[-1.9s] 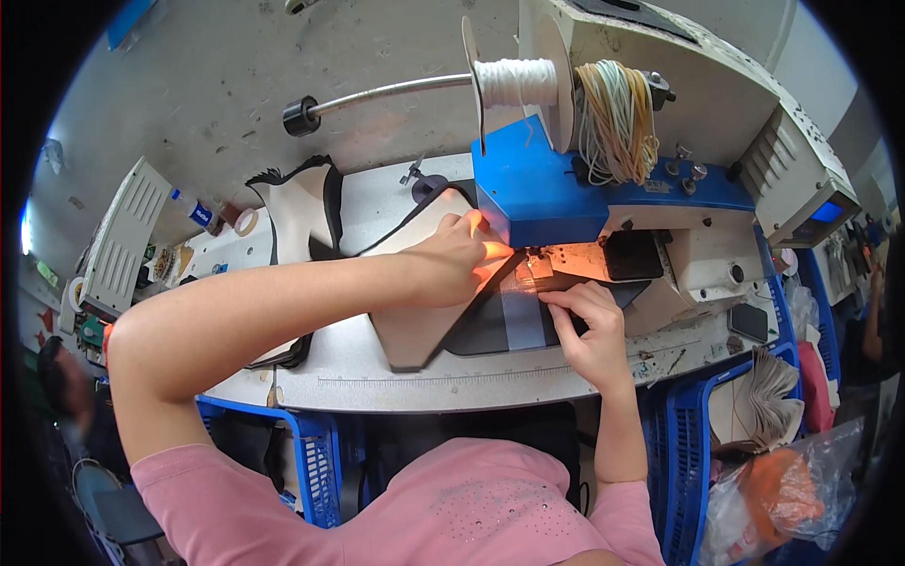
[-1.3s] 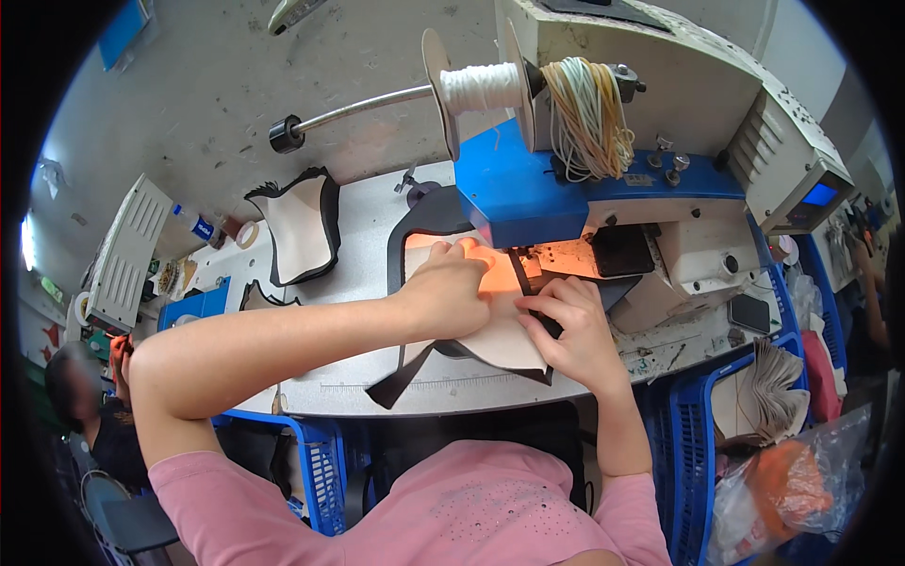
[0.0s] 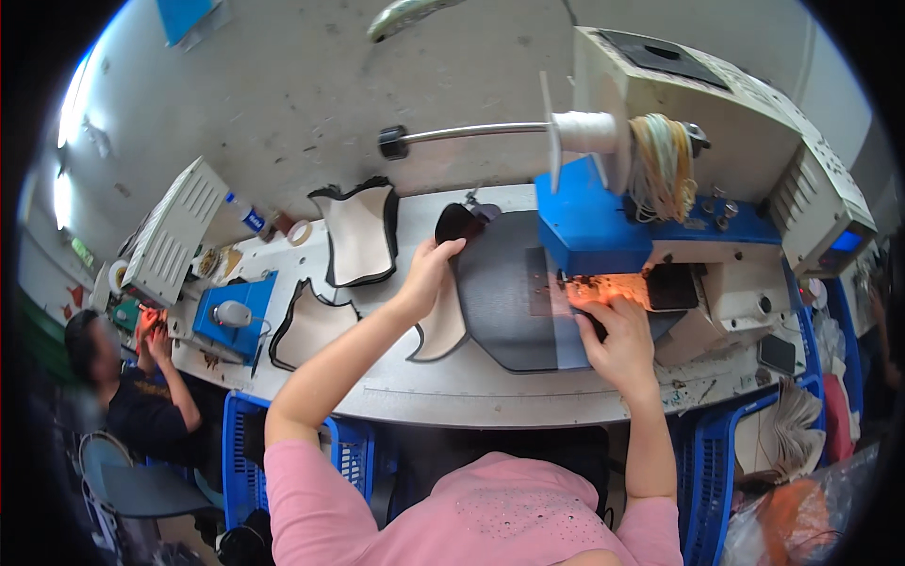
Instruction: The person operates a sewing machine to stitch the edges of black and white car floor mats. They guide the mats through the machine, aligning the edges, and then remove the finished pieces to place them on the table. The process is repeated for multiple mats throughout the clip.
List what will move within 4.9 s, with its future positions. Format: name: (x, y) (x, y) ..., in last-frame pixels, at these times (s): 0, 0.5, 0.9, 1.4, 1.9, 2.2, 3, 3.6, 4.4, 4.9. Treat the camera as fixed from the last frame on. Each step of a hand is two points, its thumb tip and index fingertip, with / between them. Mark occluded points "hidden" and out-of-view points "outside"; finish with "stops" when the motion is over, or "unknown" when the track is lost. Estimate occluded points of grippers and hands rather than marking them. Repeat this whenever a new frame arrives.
black-edged beige fabric piece: (447, 283) (374, 293) (354, 308) (424, 407) (436, 396) (444, 401) (435, 427) (312, 332) stops
black-edged beige fabric piece: (356, 233) (356, 233) (356, 233) (356, 233) (356, 233) (356, 233) (356, 233) (356, 233) (349, 224) (514, 350)
left hand: (458, 236)/(461, 239) (385, 279)/(372, 245) (371, 296)/(337, 253) (465, 385)/(471, 323) (483, 368)/(487, 352) (488, 372)/(495, 353) (462, 411)/(471, 395) (353, 351)/(350, 331) (350, 229)/(355, 235) (532, 363)/(536, 341)
right hand: (583, 320)/(581, 306) (592, 317)/(590, 301) (596, 316)/(592, 300) (474, 375)/(477, 355) (502, 365)/(504, 359) (507, 366)/(510, 361) (500, 387)/(492, 378) (564, 342)/(559, 334) (557, 342)/(552, 336) (548, 350)/(546, 324)

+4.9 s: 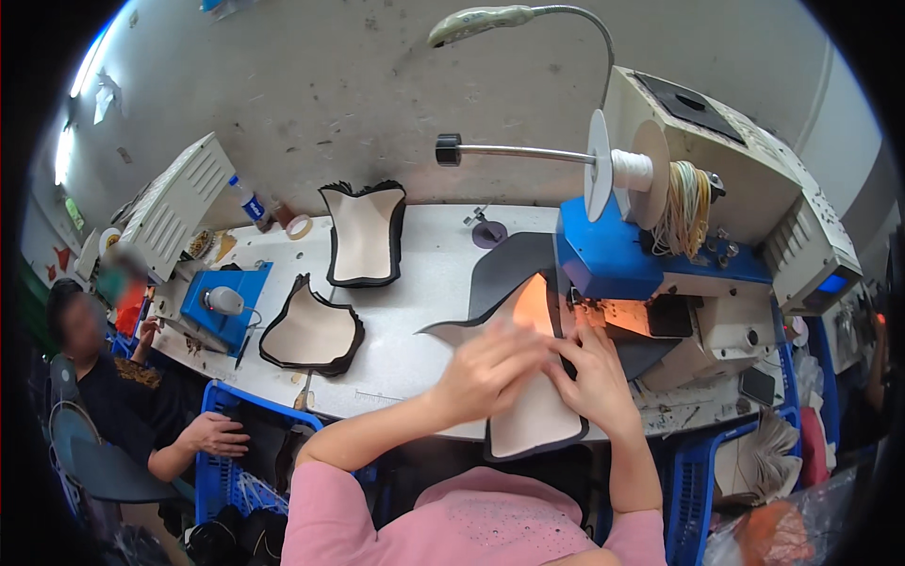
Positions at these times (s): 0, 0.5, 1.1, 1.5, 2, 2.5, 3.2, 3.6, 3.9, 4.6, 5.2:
black-edged beige fabric piece: (520, 365) (554, 390) (553, 383) (549, 367) (537, 332) (530, 294) (515, 263) (495, 305) (512, 334) (519, 298) (529, 340)
left hand: (535, 379)/(540, 358) (561, 370)/(568, 329) (564, 357)/(565, 322) (574, 362)/(562, 326) (572, 368)/(564, 323) (557, 346)/(569, 325) (537, 312)/(567, 305) (548, 331)/(552, 314) (556, 345)/(561, 323) (542, 323)/(569, 314) (541, 332)/(557, 306)
right hand: (550, 367)/(549, 342) (583, 344)/(587, 317) (587, 331)/(586, 312) (590, 338)/(589, 322) (590, 336)/(590, 320) (587, 335)/(592, 332) (610, 342)/(609, 336) (609, 342)/(607, 335) (592, 349)/(589, 341) stops

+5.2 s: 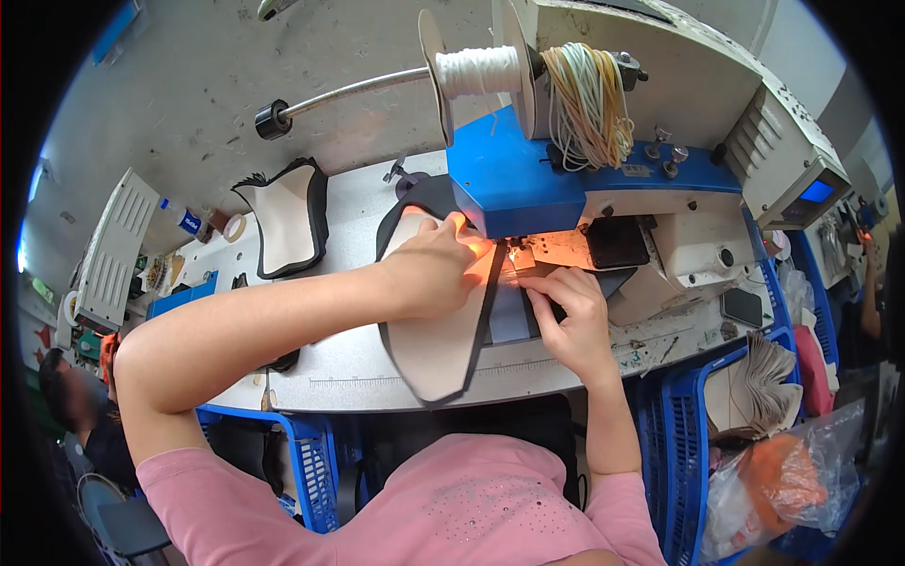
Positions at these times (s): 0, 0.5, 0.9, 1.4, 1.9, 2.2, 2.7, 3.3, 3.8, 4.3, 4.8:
black-edged beige fabric piece: (436, 300) (455, 297) (445, 247) (419, 205) (308, 242) (175, 250) (248, 327) stops
black-edged beige fabric piece: (284, 218) (284, 218) (284, 218) (284, 218) (284, 218) (284, 218) (284, 218) (280, 219) (391, 302) (475, 354) (483, 344)
left hand: (471, 283)/(487, 250) (483, 280)/(469, 260) (463, 235)/(466, 212) (444, 165)/(425, 156) (337, 217)/(346, 208) (206, 258)/(200, 231) (299, 345)/(301, 332) (316, 247)/(316, 247) (456, 355)/(459, 354) (499, 321)/(494, 278) (504, 303)/(499, 267)
right hand: (535, 293)/(527, 282) (519, 310)/(518, 293) (513, 299)/(508, 281) (517, 287)/(515, 272) (526, 283)/(521, 268) (537, 282)/(530, 264) (537, 281)/(532, 263) (531, 281)/(524, 264) (492, 289)/(483, 268) (522, 306)/(527, 270) (525, 283)/(519, 255)

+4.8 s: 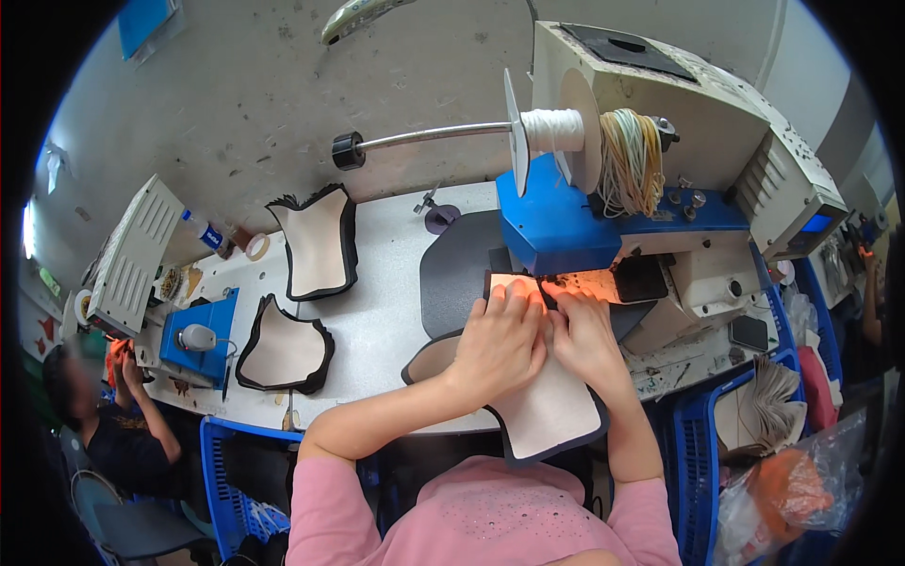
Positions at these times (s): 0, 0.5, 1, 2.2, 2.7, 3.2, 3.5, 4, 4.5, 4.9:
black-edged beige fabric piece: (523, 371) (508, 347) (472, 292) (438, 303) (451, 306) (438, 291) (448, 308) (489, 344) (485, 305) (470, 248)
left hand: (536, 333)/(532, 299) (544, 326)/(524, 307) (534, 326)/(518, 292) (519, 318)/(525, 290) (509, 319)/(524, 301) (500, 295)/(524, 285) (502, 303)/(519, 282) (509, 315)/(510, 288) (499, 271)/(490, 254) (486, 224)/(472, 208)
right hand: (554, 315)/(549, 289) (561, 307)/(557, 294) (557, 303)/(560, 299) (563, 318)/(561, 312) (556, 322)/(551, 314) (565, 323)/(558, 314) (567, 323)/(562, 314) (565, 326)/(560, 317) (550, 327)/(547, 317) (546, 314)/(538, 297)

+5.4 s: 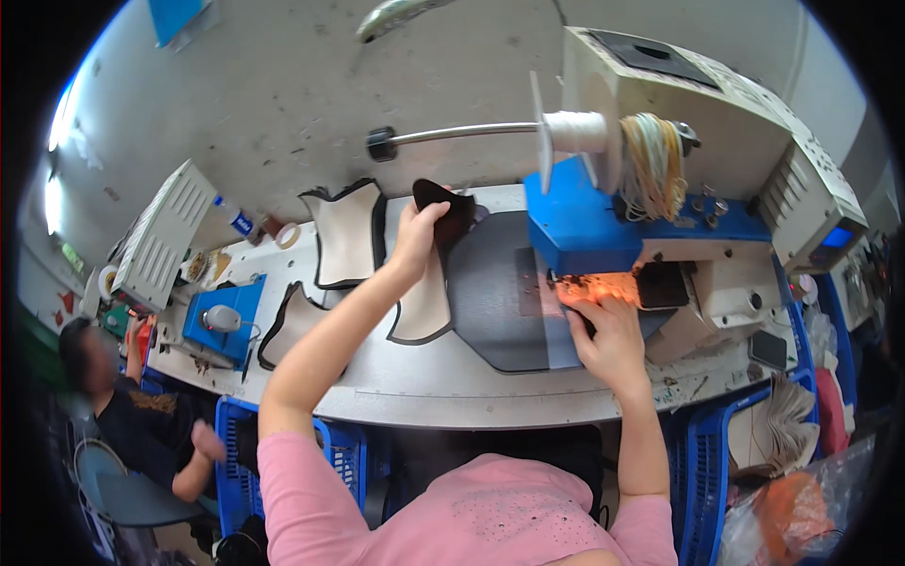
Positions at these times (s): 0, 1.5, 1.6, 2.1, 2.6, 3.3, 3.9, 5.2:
black-edged beige fabric piece: (431, 266) (308, 342) stops
black-edged beige fabric piece: (344, 235) (344, 233) (345, 234) (466, 322) (543, 376) (540, 361) (508, 305) (455, 292)
left hand: (444, 201)/(450, 193) (376, 280)/(371, 279) (373, 271)/(369, 272) (500, 367)/(501, 367) (548, 356)/(552, 315) (556, 330)/(548, 305) (561, 330)/(542, 298) (515, 308)/(530, 290)
right hand: (573, 316)/(569, 302) (582, 311)/(579, 297) (583, 311)/(579, 297) (531, 324)/(525, 302) (568, 330)/(573, 303) (576, 309)/(575, 291) (579, 311)/(578, 301) (600, 315)/(598, 309)

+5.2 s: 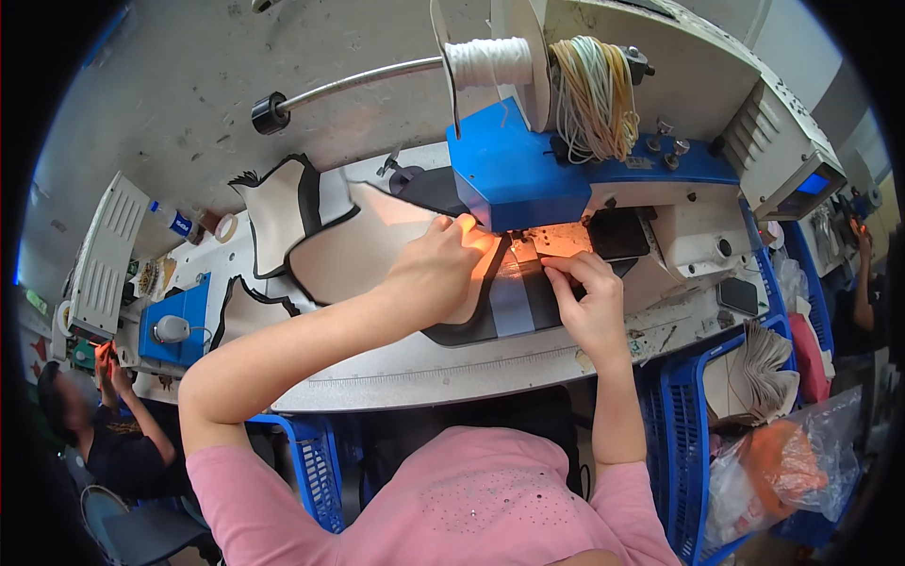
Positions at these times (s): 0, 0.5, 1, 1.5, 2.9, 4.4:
black-edged beige fabric piece: (389, 262) (408, 288) (407, 254) (404, 276) (424, 215) (260, 328)
left hand: (458, 271)/(472, 250) (478, 290)/(487, 263) (462, 266)/(499, 251) (450, 266)/(478, 235) (447, 179)/(443, 152) (300, 348)/(300, 334)
right hand: (551, 271)/(549, 264) (527, 287)/(523, 278) (530, 286)/(520, 274) (534, 288)/(523, 276) (508, 276)/(504, 258) (532, 269)/(528, 251)

